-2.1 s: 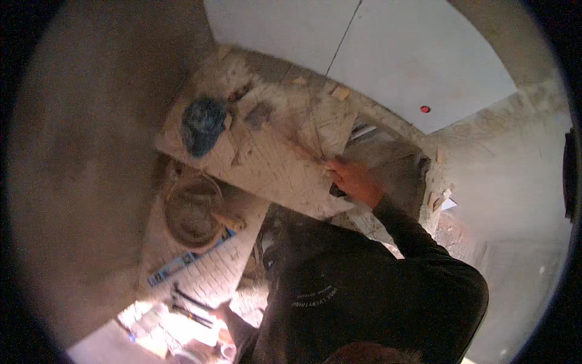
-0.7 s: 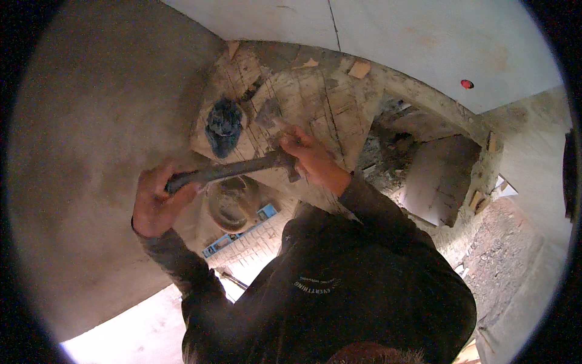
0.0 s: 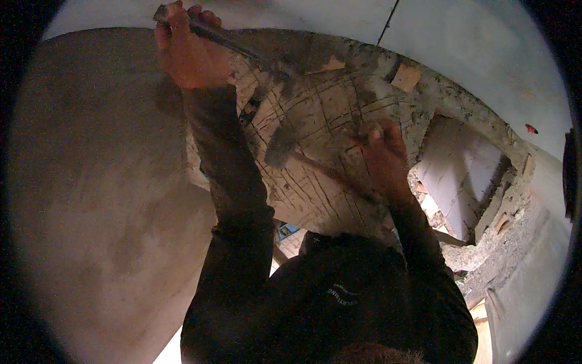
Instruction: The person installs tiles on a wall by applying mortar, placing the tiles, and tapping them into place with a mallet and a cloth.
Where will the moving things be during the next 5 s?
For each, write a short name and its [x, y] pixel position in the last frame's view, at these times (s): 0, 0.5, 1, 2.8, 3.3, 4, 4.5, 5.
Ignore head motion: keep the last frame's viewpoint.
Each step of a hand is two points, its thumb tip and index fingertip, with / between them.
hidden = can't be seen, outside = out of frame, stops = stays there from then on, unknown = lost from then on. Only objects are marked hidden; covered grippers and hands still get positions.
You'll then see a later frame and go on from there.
metal claw hammer with dark grip: [232, 45] [252, 41] [252, 39] [260, 37] [261, 36] [261, 34] [267, 45] [276, 40]
small tile shim: [373, 133] [366, 143] [361, 146] [356, 67] hidden hidden hidden hidden
left hand: [166, 14]/[182, 7] [183, 20]/[195, 15] [187, 19]/[197, 24] [183, 13]/[193, 18] [182, 15]/[190, 21] [180, 19]/[191, 16] [185, 15]/[190, 8] [205, 21]/[206, 20]
right hand: [372, 134]/[369, 122] [375, 144]/[371, 139] [363, 146]/[364, 142] [337, 62]/[352, 59] [329, 64]/[347, 56] [351, 62]/[340, 45] [343, 63]/[340, 45] [347, 76]/[344, 51]

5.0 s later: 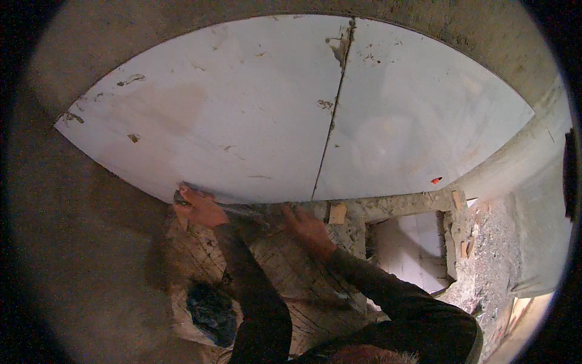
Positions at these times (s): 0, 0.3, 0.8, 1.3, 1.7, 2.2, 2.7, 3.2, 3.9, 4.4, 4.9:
metal claw hammer with dark grip: [233, 210] [230, 213] [236, 209] [230, 210] [231, 213] [233, 204] [232, 209] [194, 208] [180, 219] [158, 310] [179, 303]
left hand: [179, 192]/[176, 190] [175, 196]/[171, 195] [181, 190]/[179, 188] [180, 197]/[178, 194] [183, 195]/[182, 193] [187, 199]/[185, 193] [181, 193]/[180, 184] [133, 194]/[140, 180] [143, 199]/[140, 196] [180, 287]/[162, 274] [243, 304]/[225, 294]
right hand: [290, 228]/[284, 209] [289, 230]/[286, 209] [285, 236]/[288, 230] [236, 183]/[255, 172] [232, 177]/[243, 167] [260, 264]/[262, 255] [334, 271]/[331, 268] [332, 270]/[332, 266] [311, 280]/[313, 277] [269, 276]/[262, 270] [262, 278]/[256, 270]

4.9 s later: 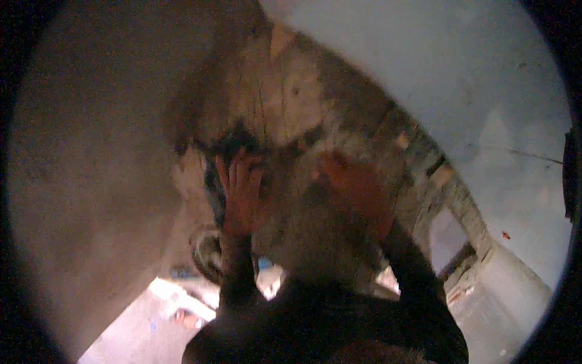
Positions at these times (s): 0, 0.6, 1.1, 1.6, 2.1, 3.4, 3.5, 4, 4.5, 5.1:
rubber mallet with wooden handle: [323, 202] [323, 202] [323, 202] [323, 202] [323, 202] [334, 76] [279, 64] [251, 70] [253, 69] [201, 168]
flat dark metal chisel: [302, 143] [292, 105] [276, 75] [277, 75] [279, 70] hidden hidden hidden hidden hidden
left hand: [278, 193]/[264, 168] [285, 124]/[276, 114] [279, 85]/[266, 70] [283, 82]/[270, 68] [289, 78]/[278, 70] unknown
right hand: [323, 179]/[322, 164] [373, 205]/[375, 193] [376, 200]/[376, 192] [377, 198]/[378, 191] [365, 198]/[365, 190] [349, 133]/[345, 105] [306, 101]/[293, 76] [276, 76]/[259, 67] [269, 82]/[271, 73] [232, 159]/[215, 143]

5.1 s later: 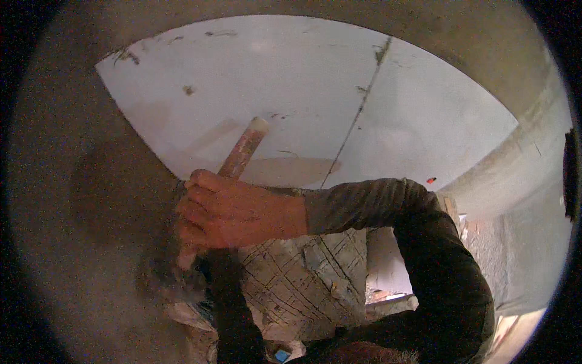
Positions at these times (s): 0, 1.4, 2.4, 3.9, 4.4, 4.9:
rubber mallet with wooden handle: [188, 258] [321, 241] [304, 258] [317, 258] [315, 216] [303, 234]
flat dark metal chisel: hidden [207, 212] [205, 232] stops
right hand: [202, 231]/[192, 223] [309, 209]/[309, 206] [295, 220]/[292, 213] [348, 267]/[344, 255] [335, 237]/[335, 229] [337, 227]/[334, 214]

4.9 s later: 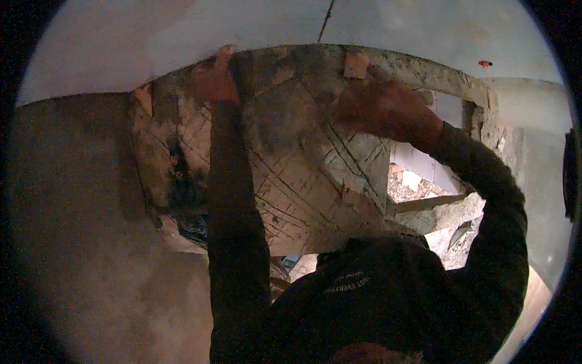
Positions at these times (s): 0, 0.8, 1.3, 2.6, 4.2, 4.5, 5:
rubber mallet with wooden handle: [296, 118] [317, 71] [193, 80] hidden hidden hidden [541, 226]
left hand: [231, 50]/[217, 57] [233, 50]/[213, 59] [233, 45]/[200, 46] [241, 40]/[191, 37] [229, 58]/[184, 61] [235, 57]/[187, 61] [221, 63]/[230, 58]
right hand: [350, 103]/[345, 84] [354, 101]/[357, 81] [327, 91]/[319, 57] unknown

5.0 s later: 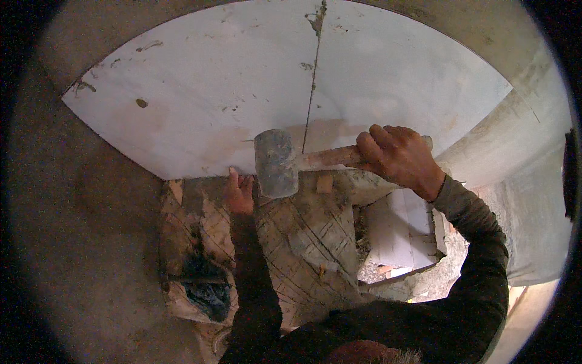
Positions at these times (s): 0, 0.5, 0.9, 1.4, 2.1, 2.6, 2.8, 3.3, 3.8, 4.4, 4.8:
rubber mallet with wooden handle: [296, 163] [263, 142] [280, 190] [291, 263] [288, 259] stops
left hand: [231, 173]/[237, 170] [218, 180]/[222, 176] [218, 186]/[221, 182] [222, 182]/[226, 174] [225, 184]/[226, 175] [228, 184]/[228, 174] [229, 185]/[228, 174] stops
right hand: [364, 157]/[368, 145] [357, 143]/[357, 124] [352, 188]/[356, 167] [329, 261]/[327, 245] [279, 182]/[271, 174] [275, 192]/[274, 184] [272, 197]/[274, 190] [281, 196]/[284, 190] [280, 185]/[273, 177] [273, 184]/[267, 177] [273, 186]/[267, 173]

